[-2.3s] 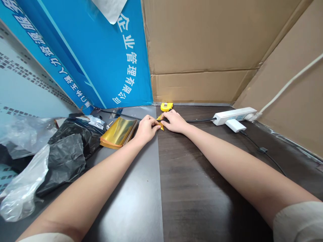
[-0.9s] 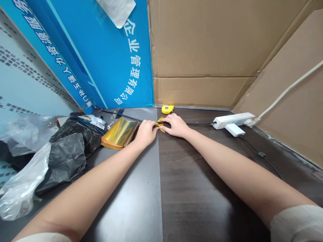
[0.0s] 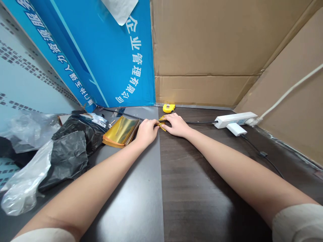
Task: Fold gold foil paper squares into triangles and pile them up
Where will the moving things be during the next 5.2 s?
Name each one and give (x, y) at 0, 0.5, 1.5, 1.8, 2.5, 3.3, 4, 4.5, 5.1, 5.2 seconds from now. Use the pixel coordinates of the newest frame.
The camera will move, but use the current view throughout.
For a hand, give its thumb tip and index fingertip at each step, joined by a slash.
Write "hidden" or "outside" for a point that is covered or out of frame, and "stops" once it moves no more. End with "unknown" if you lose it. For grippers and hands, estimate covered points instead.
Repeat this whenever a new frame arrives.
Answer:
gold foil sheet with white back: (121, 130) (121, 130) (125, 126) (127, 124) (125, 116) (162, 145) (158, 157) (158, 151) (159, 146) (160, 149)
left hand: (157, 126)/(159, 125) (158, 126)/(160, 126) (143, 124)/(141, 123) (129, 133)/(129, 136) (119, 119)/(120, 121) (145, 156)/(151, 154) (149, 151)/(149, 138) (143, 149)/(142, 138) (152, 167)/(154, 147) (156, 178)/(159, 155)
right hand: (161, 125)/(160, 121) (161, 125)/(160, 121) (159, 129)/(159, 121) (158, 128)/(159, 122) (146, 129)/(148, 115) (171, 151)/(171, 154) (170, 158)/(167, 157) (169, 152)/(174, 146) (170, 151)/(167, 143) (167, 165)/(164, 143)

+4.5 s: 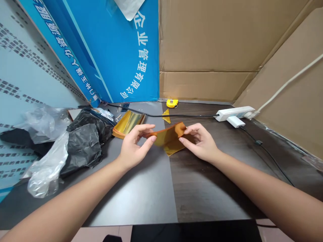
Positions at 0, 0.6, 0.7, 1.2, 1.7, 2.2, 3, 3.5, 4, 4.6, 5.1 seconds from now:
gold foil sheet with white back: (169, 138) (170, 134) (170, 136) (163, 127) (165, 141) (173, 148) (171, 130) (168, 142) (165, 144) (167, 151) (166, 155)
left hand: (155, 137)/(153, 127) (163, 154)/(164, 136) (168, 162)/(169, 143) (155, 136)/(151, 135) (146, 137)/(153, 118) (161, 150)/(166, 142) (163, 144)/(162, 142) (168, 148)/(161, 133) (167, 143)/(165, 138) (166, 141)/(158, 147) (164, 139)/(160, 146)
right hand: (179, 139)/(182, 135) (180, 139)/(174, 133) (177, 150)/(172, 133) (173, 145)/(174, 126) (177, 137)/(175, 132) (181, 128)/(177, 129) (179, 138)/(175, 138) (171, 140)/(177, 136) (163, 131)/(167, 129) (163, 141)/(164, 137) (162, 145)/(163, 142)

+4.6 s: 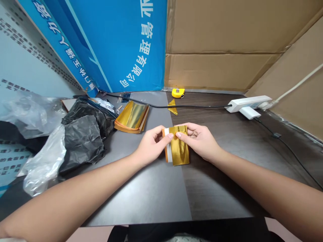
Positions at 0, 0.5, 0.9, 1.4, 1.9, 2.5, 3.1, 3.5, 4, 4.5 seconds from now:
gold foil sheet with white back: (178, 145) (176, 150) (177, 150) (176, 150) (177, 152) (179, 153) (173, 143) (171, 140) (169, 140) (171, 147)
left hand: (178, 134)/(167, 141) (176, 133)/(169, 140) (175, 133)/(169, 140) (174, 133)/(169, 140) (175, 134)/(168, 141) (176, 134)/(168, 141) (169, 128)/(165, 135) (165, 125)/(162, 132) (162, 127)/(160, 134) (162, 134)/(162, 131)
right hand: (174, 134)/(173, 130) (173, 139)/(172, 136) (173, 139)/(174, 137) (173, 138)/(173, 138) (178, 129)/(183, 141) (179, 128)/(185, 140) (174, 137)/(183, 145) (171, 143)/(183, 148) (175, 144)/(181, 147) (179, 147)/(173, 138)

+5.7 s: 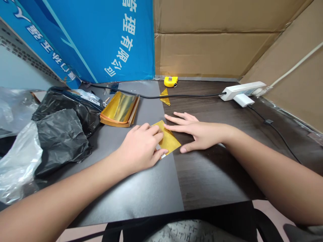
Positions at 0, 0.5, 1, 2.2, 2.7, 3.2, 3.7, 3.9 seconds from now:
gold foil sheet with white back: (168, 139) (170, 141) (169, 140) (170, 141) (169, 143) (162, 138) (162, 135) (163, 135)
left hand: (166, 150)/(159, 140) (165, 153)/(161, 142) (165, 153)/(162, 141) (165, 154)/(161, 143) (163, 154)/(161, 142) (154, 135)/(157, 130) (155, 138)/(153, 132) (154, 136)/(152, 135)
right hand: (177, 150)/(162, 126) (176, 149)/(162, 129) (194, 156)/(179, 149) (164, 125)/(170, 121) (163, 125)/(162, 122) (168, 129)/(171, 126) (173, 131)/(178, 132) (175, 134)/(181, 135)

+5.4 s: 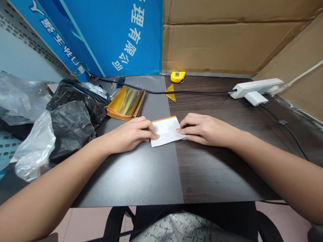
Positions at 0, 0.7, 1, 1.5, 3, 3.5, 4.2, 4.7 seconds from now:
left hand: (150, 135)/(159, 139) (153, 146)/(163, 144) stops
right hand: (184, 135)/(177, 134) (174, 155)/(161, 141) (174, 155)/(161, 142) (175, 156)/(163, 141) (175, 155)/(163, 141) (171, 154)/(162, 137) (172, 153)/(164, 136) (172, 153)/(165, 136)

